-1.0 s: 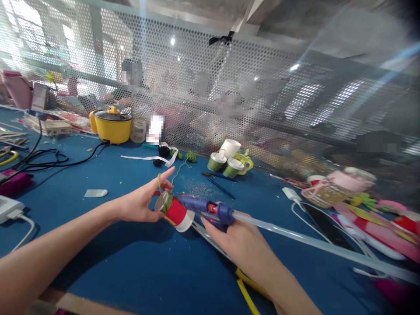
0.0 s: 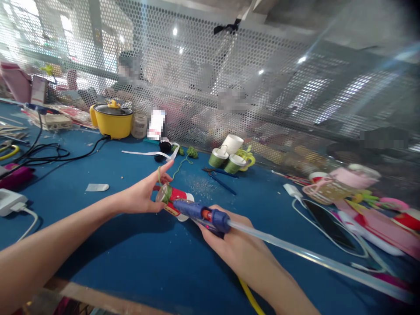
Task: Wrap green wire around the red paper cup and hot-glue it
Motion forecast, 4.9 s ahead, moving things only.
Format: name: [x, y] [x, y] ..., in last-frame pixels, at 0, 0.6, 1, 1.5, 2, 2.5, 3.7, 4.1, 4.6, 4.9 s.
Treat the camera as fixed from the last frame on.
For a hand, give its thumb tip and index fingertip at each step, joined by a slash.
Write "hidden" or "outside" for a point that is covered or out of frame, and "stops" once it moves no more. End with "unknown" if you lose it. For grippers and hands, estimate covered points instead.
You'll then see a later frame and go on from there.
red paper cup: [175, 202] [175, 205] [177, 205] [173, 197] [175, 201] [181, 207] [178, 208] [180, 209] [178, 210] [176, 211]
blue hot glue gun: [205, 216] [210, 207] [212, 193] [205, 183] hidden hidden [210, 189] stops
green yarn strand: [159, 176] [161, 177] [161, 177] [158, 170] [164, 176] [178, 178] [183, 176] [180, 177] [179, 178] [177, 179]
left hand: [164, 205]/[172, 162] [164, 208]/[176, 163] [165, 208]/[176, 163] [163, 201]/[170, 155] [165, 203]/[171, 157] [167, 210]/[174, 159] [171, 202]/[170, 167] [172, 204]/[173, 167] [172, 205]/[175, 169] [170, 205]/[173, 172]
right hand: [202, 219]/[204, 229] [211, 212]/[204, 215] [206, 202]/[210, 212] [204, 185]/[209, 195] [166, 180]/[169, 188] [177, 176]/[181, 185] [179, 186]/[179, 189] [178, 183]/[182, 190] [176, 187]/[176, 191] [175, 188]/[174, 192]

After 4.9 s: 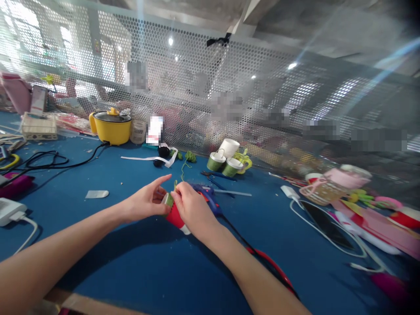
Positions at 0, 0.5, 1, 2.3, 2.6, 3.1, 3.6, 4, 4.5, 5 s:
red paper cup: [176, 215] [181, 223] [191, 249] [181, 209] [177, 207] stops
blue hot glue gun: [207, 194] hidden hidden [221, 191] [216, 206] [213, 211] [211, 211] [213, 209] [213, 211] [209, 216]
green yarn strand: [176, 184] [181, 184] [162, 185] [158, 178] stops
left hand: [170, 210]/[172, 177] [173, 220]/[180, 195] [176, 246]/[190, 185] [170, 210]/[166, 160] [170, 206]/[163, 158] [169, 207]/[162, 158] [169, 207]/[164, 159] stops
right hand: [175, 193]/[173, 197] [180, 174]/[180, 180] [152, 166]/[155, 166] [209, 203]/[208, 206] [207, 215]/[206, 218] [204, 217]/[213, 227] [204, 218]/[213, 227] [208, 216]/[209, 223] [207, 218]/[208, 225] [205, 221]/[208, 232]

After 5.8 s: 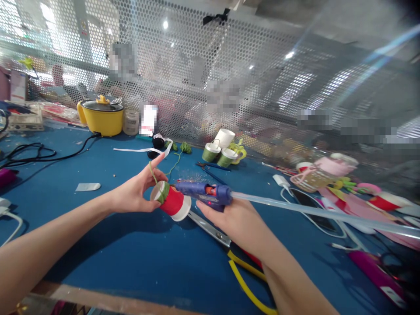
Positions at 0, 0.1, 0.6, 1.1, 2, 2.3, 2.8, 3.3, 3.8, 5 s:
red paper cup: [172, 200] [172, 200] [171, 201] [169, 199] [172, 202] [171, 197] [166, 194] [167, 201] [175, 202] [177, 207]
blue hot glue gun: [207, 192] [209, 193] [210, 195] [205, 203] [207, 191] [212, 176] [201, 181] [208, 186] stops
green yarn strand: [152, 171] [152, 171] [152, 170] [150, 169] [152, 171] [151, 169] [149, 166] [153, 173] [176, 168] [179, 173]
left hand: [160, 203]/[165, 153] [160, 203]/[164, 153] [160, 203]/[164, 153] [159, 200]/[160, 152] [160, 205]/[165, 154] [160, 200]/[161, 151] [157, 196]/[158, 149] [160, 201]/[161, 150] [162, 206]/[165, 152] [165, 214]/[168, 156]
right hand: [199, 198]/[194, 198] [200, 201]/[194, 200] [201, 202]/[196, 203] [201, 209]/[198, 218] [198, 196]/[198, 203] [201, 186]/[207, 191] [202, 184]/[213, 194] [155, 183]/[157, 189] [175, 170]/[179, 176] [174, 178]/[177, 185]

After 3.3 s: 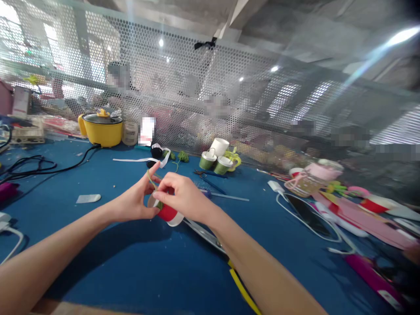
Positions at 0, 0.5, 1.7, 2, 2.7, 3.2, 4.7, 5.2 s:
red paper cup: [167, 210] [174, 211] [176, 216] [172, 216] [168, 215] [172, 213] [175, 209] [169, 204]
blue hot glue gun: [204, 192] [204, 192] [204, 192] [204, 192] [204, 192] hidden [213, 182] [205, 206]
green yarn strand: [152, 183] [175, 178] [177, 182] [180, 178] [179, 179] [172, 186] [146, 186] [144, 183]
left hand: [159, 210]/[160, 161] [162, 215]/[164, 163] [165, 223]/[166, 166] [167, 213]/[162, 167] [164, 209]/[162, 169] [164, 210]/[166, 177] [163, 212]/[160, 160] [161, 205]/[154, 158]
right hand: [154, 193]/[157, 199] [173, 180]/[177, 186] [172, 187]/[175, 194] [170, 192]/[169, 195] [168, 194]/[166, 197] [172, 181]/[173, 186] [206, 189]/[211, 195] [200, 214]/[198, 217]

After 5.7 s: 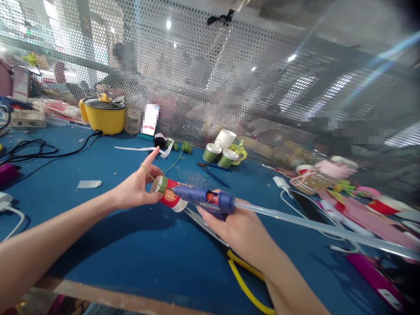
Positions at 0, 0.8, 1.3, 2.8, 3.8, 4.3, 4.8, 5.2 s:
blue hot glue gun: [209, 199] [212, 195] [209, 202] [210, 202] [212, 190] [210, 195] [209, 198] [210, 187]
left hand: [163, 194]/[159, 147] [161, 199]/[164, 149] [160, 198]/[163, 149] [160, 199]/[164, 151] [162, 203]/[167, 151] [161, 199]/[162, 149] [161, 198]/[162, 149] [161, 203]/[166, 151]
right hand: [203, 206]/[200, 211] [204, 204]/[199, 204] [204, 209]/[202, 213] [205, 208]/[202, 213] [205, 198]/[208, 210] [204, 204]/[202, 209] [203, 207]/[202, 215] [203, 198]/[205, 207]

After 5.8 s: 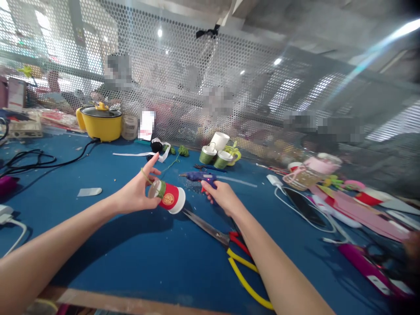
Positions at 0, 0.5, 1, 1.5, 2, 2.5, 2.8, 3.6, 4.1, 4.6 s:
red paper cup: [168, 196] [168, 200] [175, 204] [179, 209] [180, 211] [179, 206] [175, 209] [169, 209] stops
blue hot glue gun: [203, 178] hidden hidden hidden [206, 192] stops
green yarn strand: [145, 175] [148, 177] [176, 176] [175, 171] [179, 175] [179, 175] [179, 175] [177, 175] stops
left hand: [160, 199]/[158, 153] [161, 202]/[161, 156] [164, 207]/[163, 156] [166, 212]/[168, 159] [165, 216]/[170, 159] [165, 210]/[172, 167] [169, 208]/[170, 172] [163, 205]/[169, 175] [165, 206]/[169, 176] [166, 202]/[169, 178]
right hand: [201, 181]/[206, 192] [162, 191]/[160, 183] [174, 175]/[180, 182] [172, 178]/[179, 187] [171, 181]/[176, 190] [175, 177]/[181, 186] [172, 181]/[174, 188] [167, 187]/[166, 191] stops

